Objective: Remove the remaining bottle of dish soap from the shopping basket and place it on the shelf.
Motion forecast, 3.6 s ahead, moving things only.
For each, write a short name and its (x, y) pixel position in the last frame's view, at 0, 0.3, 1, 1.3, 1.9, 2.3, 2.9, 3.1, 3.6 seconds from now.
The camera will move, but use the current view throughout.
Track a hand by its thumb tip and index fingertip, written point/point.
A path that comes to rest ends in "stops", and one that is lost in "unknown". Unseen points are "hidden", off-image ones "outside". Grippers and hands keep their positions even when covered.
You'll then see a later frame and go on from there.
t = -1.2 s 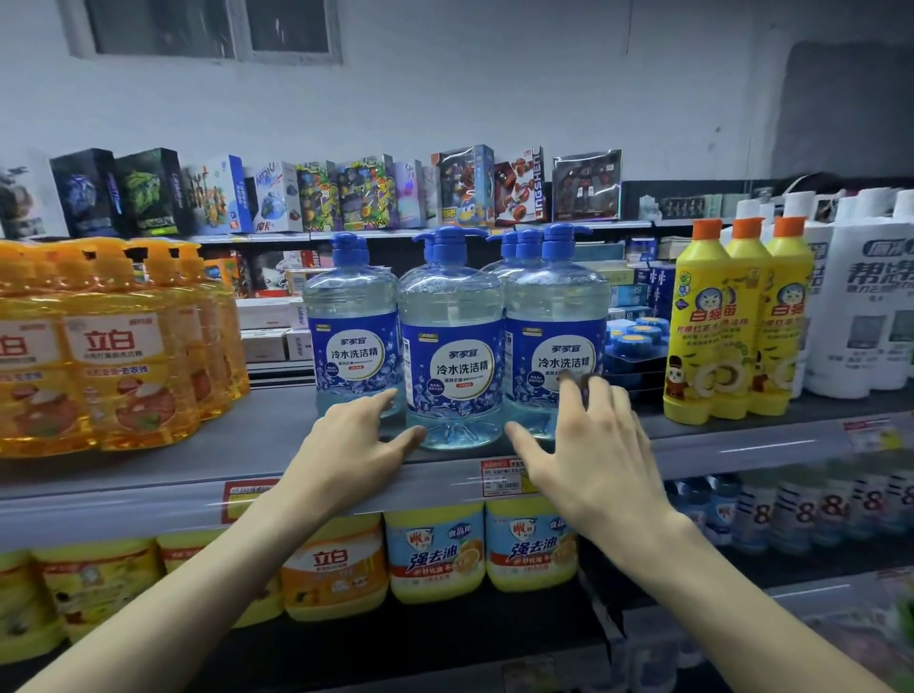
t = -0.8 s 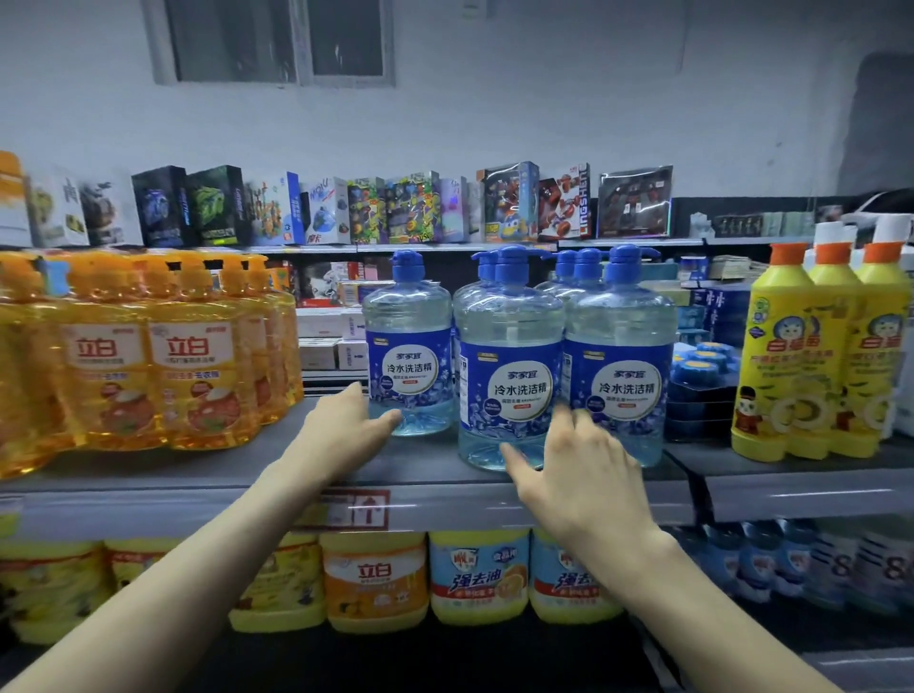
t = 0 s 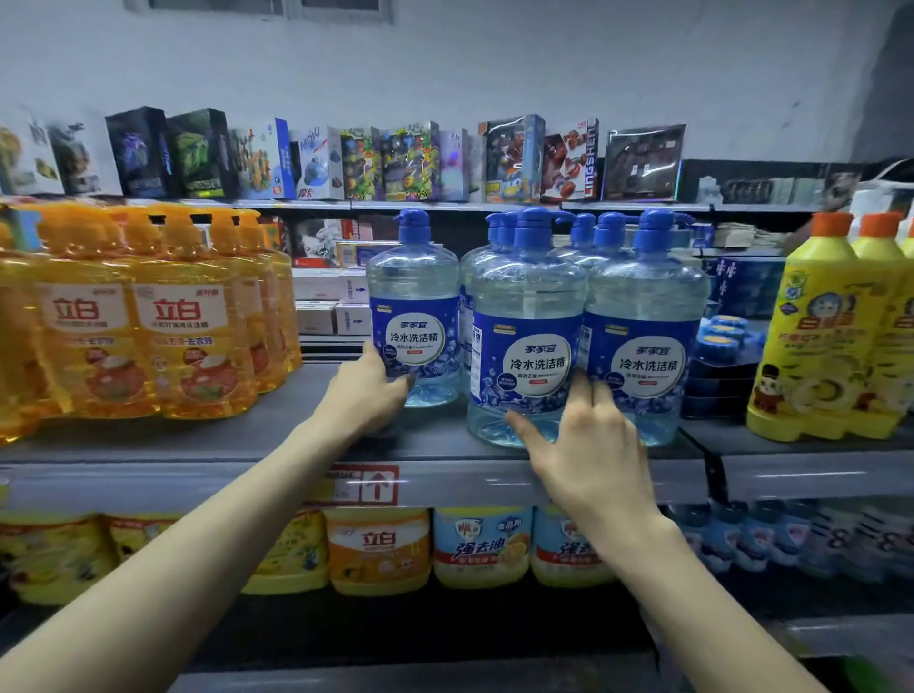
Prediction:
left hand: (414, 379)/(386, 357) (399, 415)/(386, 392) (71, 679)/(85, 653) outside (59, 565)/(10, 564) (80, 570)/(21, 558) (89, 613)/(42, 563) (129, 619)/(108, 558) (164, 591)/(151, 599)
right hand: (509, 415)/(578, 372) (492, 437)/(548, 393) (142, 689)/(198, 630) (105, 688)/(146, 679) (138, 591)/(174, 582) (152, 576)/(201, 563) (179, 581)/(197, 593) (231, 580)/(243, 601) (257, 583)/(290, 569)

